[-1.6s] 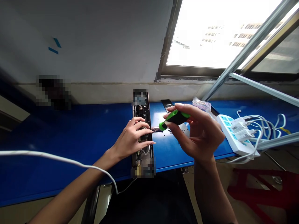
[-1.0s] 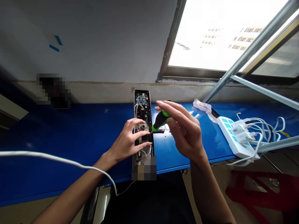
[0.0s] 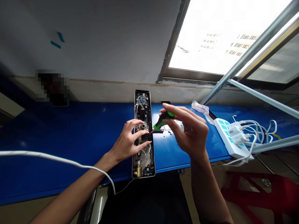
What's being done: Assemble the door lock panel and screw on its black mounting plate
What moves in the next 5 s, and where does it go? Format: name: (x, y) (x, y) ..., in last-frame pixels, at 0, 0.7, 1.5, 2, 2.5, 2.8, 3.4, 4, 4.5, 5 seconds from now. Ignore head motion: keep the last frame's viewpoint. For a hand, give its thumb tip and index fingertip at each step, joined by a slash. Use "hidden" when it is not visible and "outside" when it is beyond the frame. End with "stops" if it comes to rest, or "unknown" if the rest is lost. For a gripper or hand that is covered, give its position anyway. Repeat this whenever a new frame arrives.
green and black screwdriver: (163, 120) (168, 121) (185, 119) (191, 114) (180, 112) (173, 113) (164, 110) (146, 117) stops
left hand: (149, 141)/(149, 133) (149, 139)/(150, 132) (160, 138)/(164, 129) (160, 136)/(165, 129) (149, 137)/(146, 136) (149, 142)/(143, 139) (147, 138)/(141, 137) (144, 142)/(141, 133) (142, 140)/(140, 128) (143, 140)/(139, 126)
right hand: (166, 121)/(164, 105) (162, 124)/(165, 108) (180, 121)/(183, 107) (184, 116)/(196, 100) (172, 116)/(193, 91) (169, 117)/(189, 95) (156, 112)/(173, 92) (140, 123)/(145, 104) (150, 117)/(145, 102) (151, 117)/(146, 97)

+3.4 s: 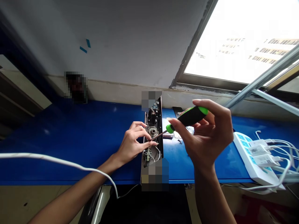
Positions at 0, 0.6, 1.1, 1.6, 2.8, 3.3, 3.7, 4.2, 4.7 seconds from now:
green and black screwdriver: (183, 121) (162, 125) (160, 125) (161, 123) (162, 124) (163, 128) (161, 128) (177, 128) (176, 139)
left hand: (156, 144)/(150, 142) (152, 148)/(151, 139) (151, 145)/(150, 133) (151, 145)/(149, 131) (151, 145)/(149, 131) (151, 145)/(150, 130) (151, 145)/(149, 130) (152, 146)/(150, 129) (172, 137)/(173, 133)
right hand: (172, 121)/(194, 103) (152, 130)/(162, 112) (164, 125)/(162, 110) (165, 126)/(164, 105) (167, 125)/(164, 106) (164, 128)/(161, 111) (158, 127)/(159, 111) (171, 127)/(182, 114) (175, 138)/(178, 138)

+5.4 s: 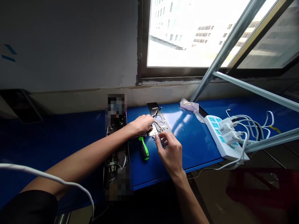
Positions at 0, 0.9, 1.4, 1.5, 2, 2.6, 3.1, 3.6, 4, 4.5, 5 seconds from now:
brass cover plate with round hole: (152, 129) (114, 141) (116, 145) (116, 146) (117, 144) stops
white wrapped connector cable: (159, 124) (159, 124) (159, 124) (159, 124) (159, 124) (155, 124) (158, 120) (141, 115) (138, 110) (136, 116) (133, 125)
left hand: (151, 128)/(151, 127) (111, 136)/(114, 134) (114, 139)/(116, 138) (113, 139)/(117, 137) (115, 140)/(116, 139) (149, 134)/(146, 132) (148, 119)/(153, 116) (129, 95)/(136, 99) (114, 102)/(113, 90) (116, 111)/(114, 100) (120, 116)/(115, 99)
right hand: (158, 136)/(157, 137) (121, 139)/(126, 122) (121, 135)/(123, 124) (120, 134)/(122, 125) (126, 130)/(127, 127) (158, 127)/(156, 123) (161, 120)/(159, 121) (135, 104)/(131, 99) (119, 100)/(118, 102) (122, 107)/(117, 110) (125, 111)/(120, 112)

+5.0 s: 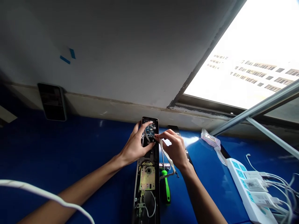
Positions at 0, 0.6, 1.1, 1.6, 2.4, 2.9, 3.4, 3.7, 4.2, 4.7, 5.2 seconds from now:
black mounting plate: (186, 158) (186, 158) (186, 154) (190, 156) (174, 162) (178, 160) (172, 155) (157, 155) (152, 166) (153, 177) (153, 182)
white wrapped connector cable: (169, 159) (169, 155) (189, 183) (185, 153) (150, 136) (150, 138) (168, 145) (164, 176) (164, 176) (193, 181) (201, 183)
left hand: (153, 142)/(152, 122) (152, 142)/(153, 121) (182, 165)/(185, 165) (188, 146)/(177, 150) (146, 127)/(141, 141) (145, 132)/(136, 143) (151, 132)/(143, 144) (133, 129)/(144, 136) (147, 141)/(145, 144) (154, 139)/(142, 147) (154, 143)/(143, 150)
right hand: (160, 138)/(155, 139) (157, 137)/(154, 137) (183, 163)/(192, 157) (191, 156)/(191, 157) (185, 167)/(178, 167) (189, 169)/(183, 168) (180, 160)/(175, 158) (167, 161)/(163, 162) (158, 163)/(157, 156) (171, 160)/(167, 154) (177, 157)/(173, 153)

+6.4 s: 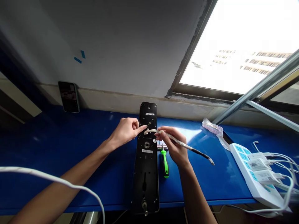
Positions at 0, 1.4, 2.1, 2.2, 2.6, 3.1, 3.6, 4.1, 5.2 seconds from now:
white wrapped connector cable: (180, 143) (156, 154) (156, 154) (156, 154) (156, 154) (156, 154) (158, 153) (154, 164) (154, 171)
left hand: (148, 127)/(137, 133) (146, 122)/(143, 118) (146, 122)/(143, 118) (145, 121)/(144, 119) (144, 121)/(145, 120) (144, 121)/(143, 119) (150, 126)/(152, 126) (150, 126)/(152, 126) (146, 131)/(137, 111)
right hand: (161, 133)/(158, 131) (155, 141)/(151, 129) (147, 124)/(145, 128) (147, 124)/(145, 128) (147, 124)/(145, 126) (154, 134)/(150, 130) (151, 139)/(145, 138) (154, 142)/(146, 138) (159, 149)/(166, 148)

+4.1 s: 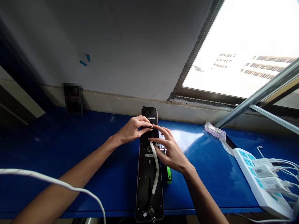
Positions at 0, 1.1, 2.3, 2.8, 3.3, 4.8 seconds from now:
green and black screwdriver: (168, 170) (169, 164) (236, 157) (238, 157) (238, 157) (207, 104)
white wrapped connector cable: (157, 168) (156, 175) stops
left hand: (153, 129)/(155, 129) (149, 134)/(140, 113) (177, 159)/(180, 162) (178, 159)/(180, 161) (178, 159)/(178, 162) (162, 142)/(165, 138)
right hand: (156, 146)/(148, 141) (162, 152)/(168, 152) (209, 146)/(218, 143) (209, 145)/(218, 142) (209, 145)/(218, 142) (197, 106)/(213, 99)

